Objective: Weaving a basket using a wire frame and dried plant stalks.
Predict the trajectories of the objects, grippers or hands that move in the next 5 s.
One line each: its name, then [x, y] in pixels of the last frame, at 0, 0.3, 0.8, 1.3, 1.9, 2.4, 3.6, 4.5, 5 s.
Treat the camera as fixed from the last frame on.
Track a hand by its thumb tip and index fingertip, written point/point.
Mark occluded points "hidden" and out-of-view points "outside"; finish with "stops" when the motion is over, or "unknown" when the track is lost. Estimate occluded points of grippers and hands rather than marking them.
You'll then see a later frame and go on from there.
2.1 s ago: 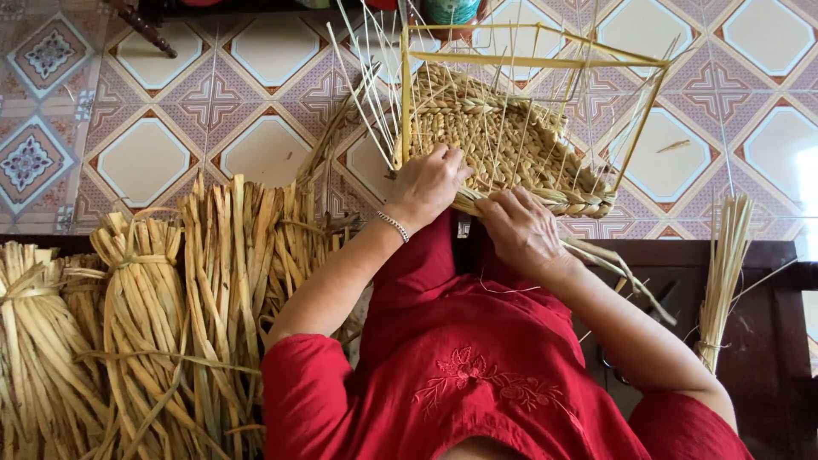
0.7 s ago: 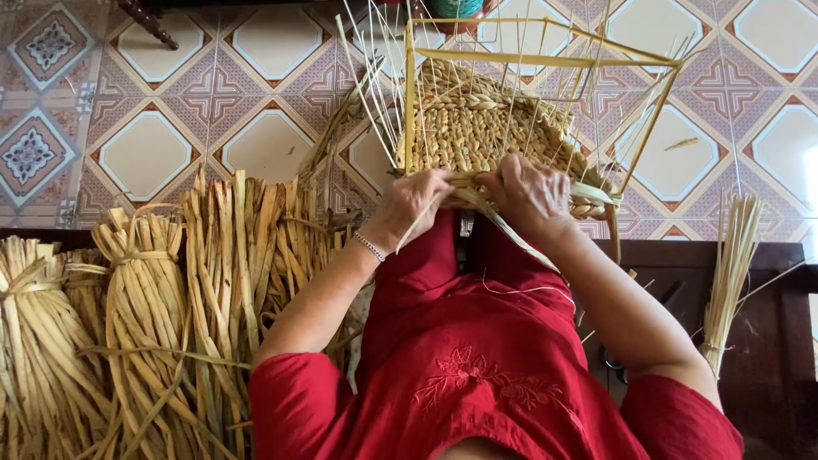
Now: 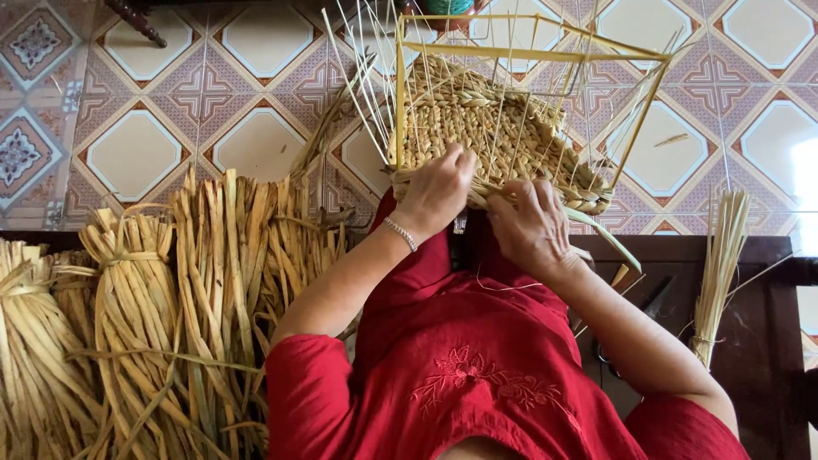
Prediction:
pale greenish dried stalk: [575, 217] [570, 223] [514, 218] [556, 255] [512, 212] [511, 222] [582, 179] [567, 203] [555, 205]
thin-tipped brown dried stalk: [543, 224] [607, 218] [610, 173] [613, 180] [562, 208] [587, 223] [541, 239] [588, 215] [531, 86]
left hand: [473, 165]/[465, 158] [468, 167]/[463, 174] [480, 210]/[466, 197] [469, 181]/[468, 170] [460, 170]/[456, 169] [470, 170]/[473, 159] [473, 185]/[477, 177] [484, 184]/[499, 176] [490, 172]/[491, 155]
right hand: [491, 215]/[493, 200] [509, 204]/[514, 197] [512, 174]/[501, 156] [525, 179]/[541, 189] [487, 197]/[514, 200] [501, 241]/[515, 215] [505, 184]/[526, 173] [554, 212]/[540, 202] [516, 175]/[517, 161]

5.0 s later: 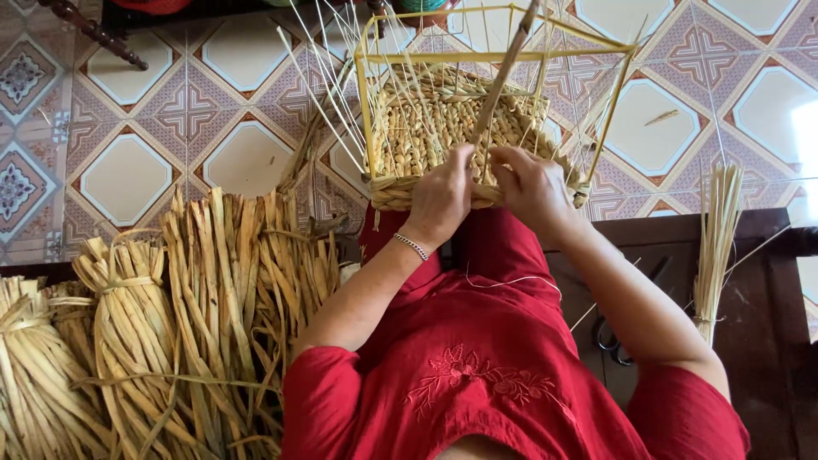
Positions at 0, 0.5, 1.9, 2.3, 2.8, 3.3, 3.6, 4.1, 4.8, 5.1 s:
wire-frame woven basket: [473, 115] [464, 115] [445, 116] [456, 116] [468, 122] [462, 112] stops
long tan dried stalk: hidden hidden hidden [273, 280] [266, 256] [409, 249] [527, 231] [716, 306] [563, 197] [569, 205]
pale greenish dried stalk: [530, 198] [513, 210] [499, 206] [499, 206] [499, 206] [499, 206] [499, 206] [538, 225] [524, 252] [527, 205]
thin-tipped brown dried stalk: [504, 74] [462, 110] [602, 191] [612, 193] [624, 194] [571, 189] [571, 189] [571, 189] [574, 184] [580, 190]
left hand: [471, 166]/[470, 147] [481, 164]/[471, 166] [323, 196]/[326, 191] [289, 272]/[285, 266] [249, 253]/[264, 249] [406, 259]/[405, 239] [486, 246]/[484, 229] [459, 194]/[470, 186] [456, 195]/[460, 189] [468, 177]/[479, 163]
right hand: [496, 167]/[496, 153] [494, 151]/[494, 145] [592, 168]/[571, 180] [602, 170]/[579, 183] [618, 175]/[595, 186] [549, 244]/[538, 241] [558, 214]/[543, 209] [761, 182]/[749, 175] [483, 184]/[486, 175] [507, 211]/[515, 188]

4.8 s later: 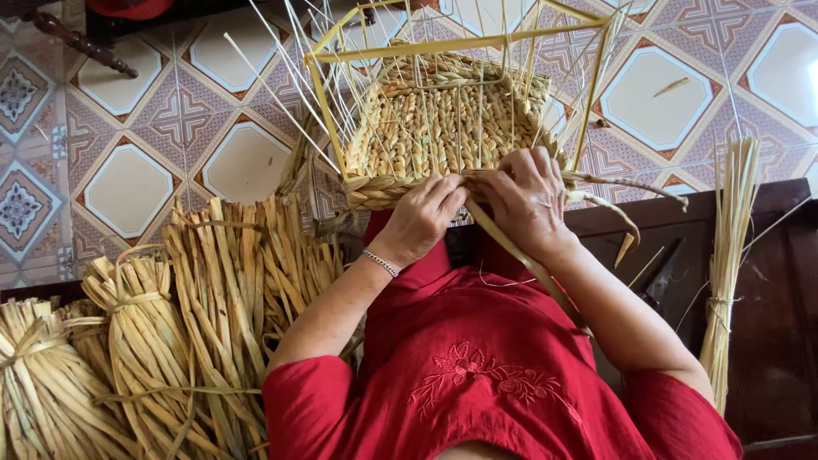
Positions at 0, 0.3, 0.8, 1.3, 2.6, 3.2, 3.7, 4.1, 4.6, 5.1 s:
wire-frame woven basket: [454, 109] [453, 108] [450, 113] [448, 112] [449, 115] [448, 116] [446, 116] [446, 115] [445, 113] [436, 115]
long tan dried stalk: [569, 194] [575, 203] [582, 196] [575, 181] [580, 230] [590, 187] [604, 225] [552, 181] [548, 190] [550, 209]
pale greenish dried stalk: [524, 259] [523, 212] [650, 198] hidden hidden hidden hidden hidden hidden hidden
thin-tipped brown dried stalk: [582, 178] [588, 185] [566, 209] [546, 231] hidden hidden hidden hidden hidden hidden
left hand: [457, 197]/[460, 190] [469, 176]/[479, 162] [480, 201]/[485, 157] [482, 189]/[479, 168] [500, 165]/[493, 176] [514, 209]/[503, 184] [493, 187]/[498, 160] [492, 195]/[483, 188] [502, 187]/[493, 181] [492, 169]/[483, 169]
right hand: [482, 186]/[484, 177] [508, 213]/[516, 189] [528, 177]/[520, 163] [523, 173]/[531, 156] [533, 225]/[539, 199] [540, 176]/[537, 152] [546, 163]/[544, 172] [521, 179]/[536, 149] [535, 183]/[564, 181] [539, 206]/[544, 212]

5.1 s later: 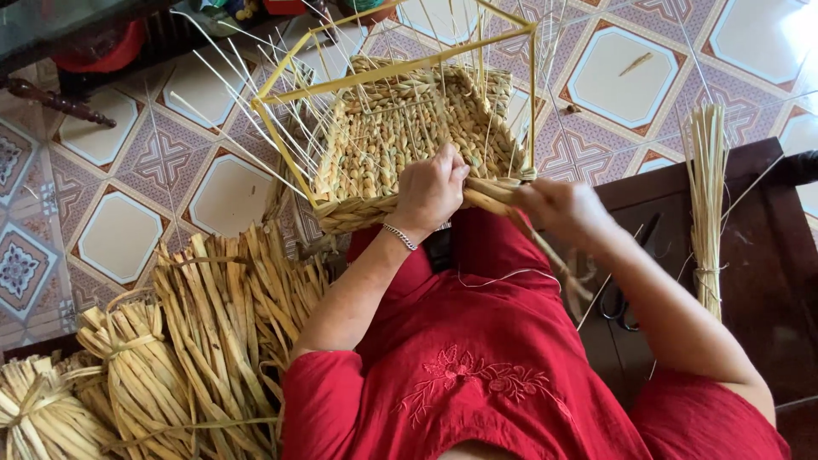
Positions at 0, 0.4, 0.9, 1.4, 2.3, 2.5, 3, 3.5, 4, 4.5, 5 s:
long tan dried stalk: [530, 198] [540, 180] [662, 180] [659, 162] [611, 177] [604, 185] [576, 194] [552, 201] [669, 145] [538, 177] [537, 177]
left hand: [468, 165]/[460, 165] [477, 158]/[462, 141] [472, 180]/[489, 157] [489, 184]/[488, 166] [477, 184]/[475, 182] [476, 174]/[472, 176] [495, 165]/[494, 151] [501, 167]/[495, 172] [508, 209]/[500, 186] [495, 194]/[513, 158] [495, 195]/[489, 186]
right hand: [519, 197]/[526, 201] [547, 193]/[550, 183] [535, 182]/[549, 176] [532, 165]/[544, 168] [507, 177]/[541, 179] [512, 183]/[541, 188] [508, 206]/[537, 194] [516, 219]/[522, 198] [535, 176]/[530, 162] [533, 173]/[535, 165] [509, 195]/[528, 171]

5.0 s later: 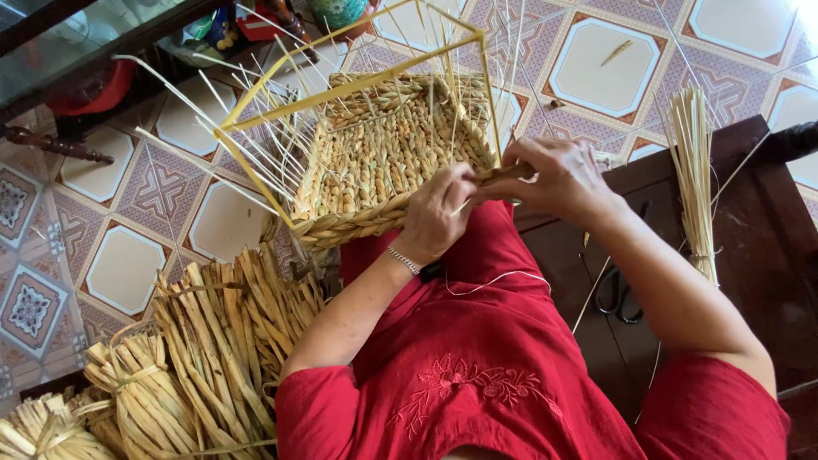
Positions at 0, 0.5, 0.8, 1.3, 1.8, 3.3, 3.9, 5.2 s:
wire-frame woven basket: [373, 130] [373, 128] [367, 132] [369, 131] [368, 132] [374, 126] [359, 131] [424, 112]
long tan dried stalk: [518, 172] [529, 209] [518, 220] [555, 294] [642, 101] [528, 110] [526, 153] [446, 224]
left hand: [479, 194]/[471, 186] [477, 178]/[463, 171] [476, 175]/[462, 177] [474, 165]/[464, 153] [470, 187]/[456, 180] [511, 157]/[496, 164] [437, 168]/[433, 176] [309, 225]/[308, 218]
right hand: [491, 194]/[508, 167] [493, 180]/[514, 175] [491, 189]/[510, 184] [497, 205]/[490, 191] [508, 162]/[507, 161] [563, 136]/[559, 119] [584, 117]/[575, 113] [603, 60]/[607, 39]

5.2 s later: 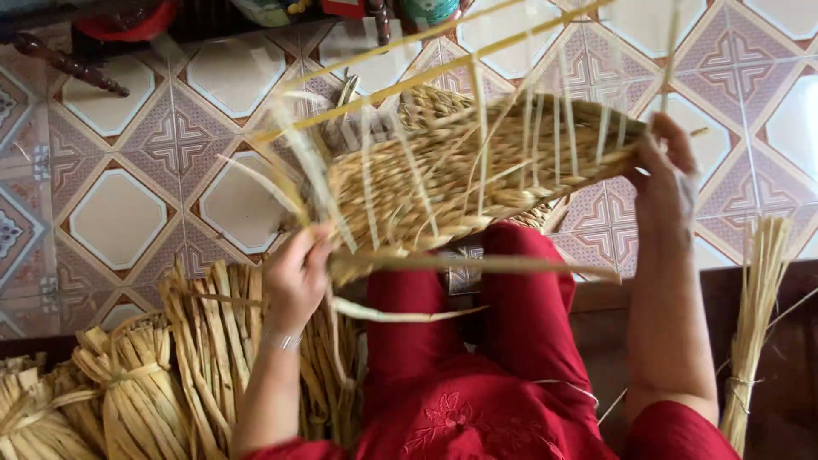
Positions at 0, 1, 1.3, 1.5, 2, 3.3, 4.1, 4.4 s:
wire-frame woven basket: [467, 147] [510, 152] [497, 150] [494, 156] [499, 157] [490, 166] [505, 155] [509, 154]
long tan dried stalk: [467, 263] [435, 272] [437, 273] [442, 276] [478, 289] [426, 205] [481, 205] [470, 243]
left hand: [326, 236]/[326, 229] [357, 220]/[370, 193] [358, 240]/[361, 197] [375, 229]/[366, 202] [381, 218]/[382, 208] [405, 227]/[391, 216] [391, 207]/[380, 206] [392, 200]/[378, 194]
right hand: [644, 136]/[651, 117] [465, 289]/[458, 259] [432, 280]/[418, 252] [431, 276]/[418, 257] [437, 269]/[430, 264] [402, 217]/[393, 202] [413, 218]/[408, 217] [427, 243]/[420, 228]

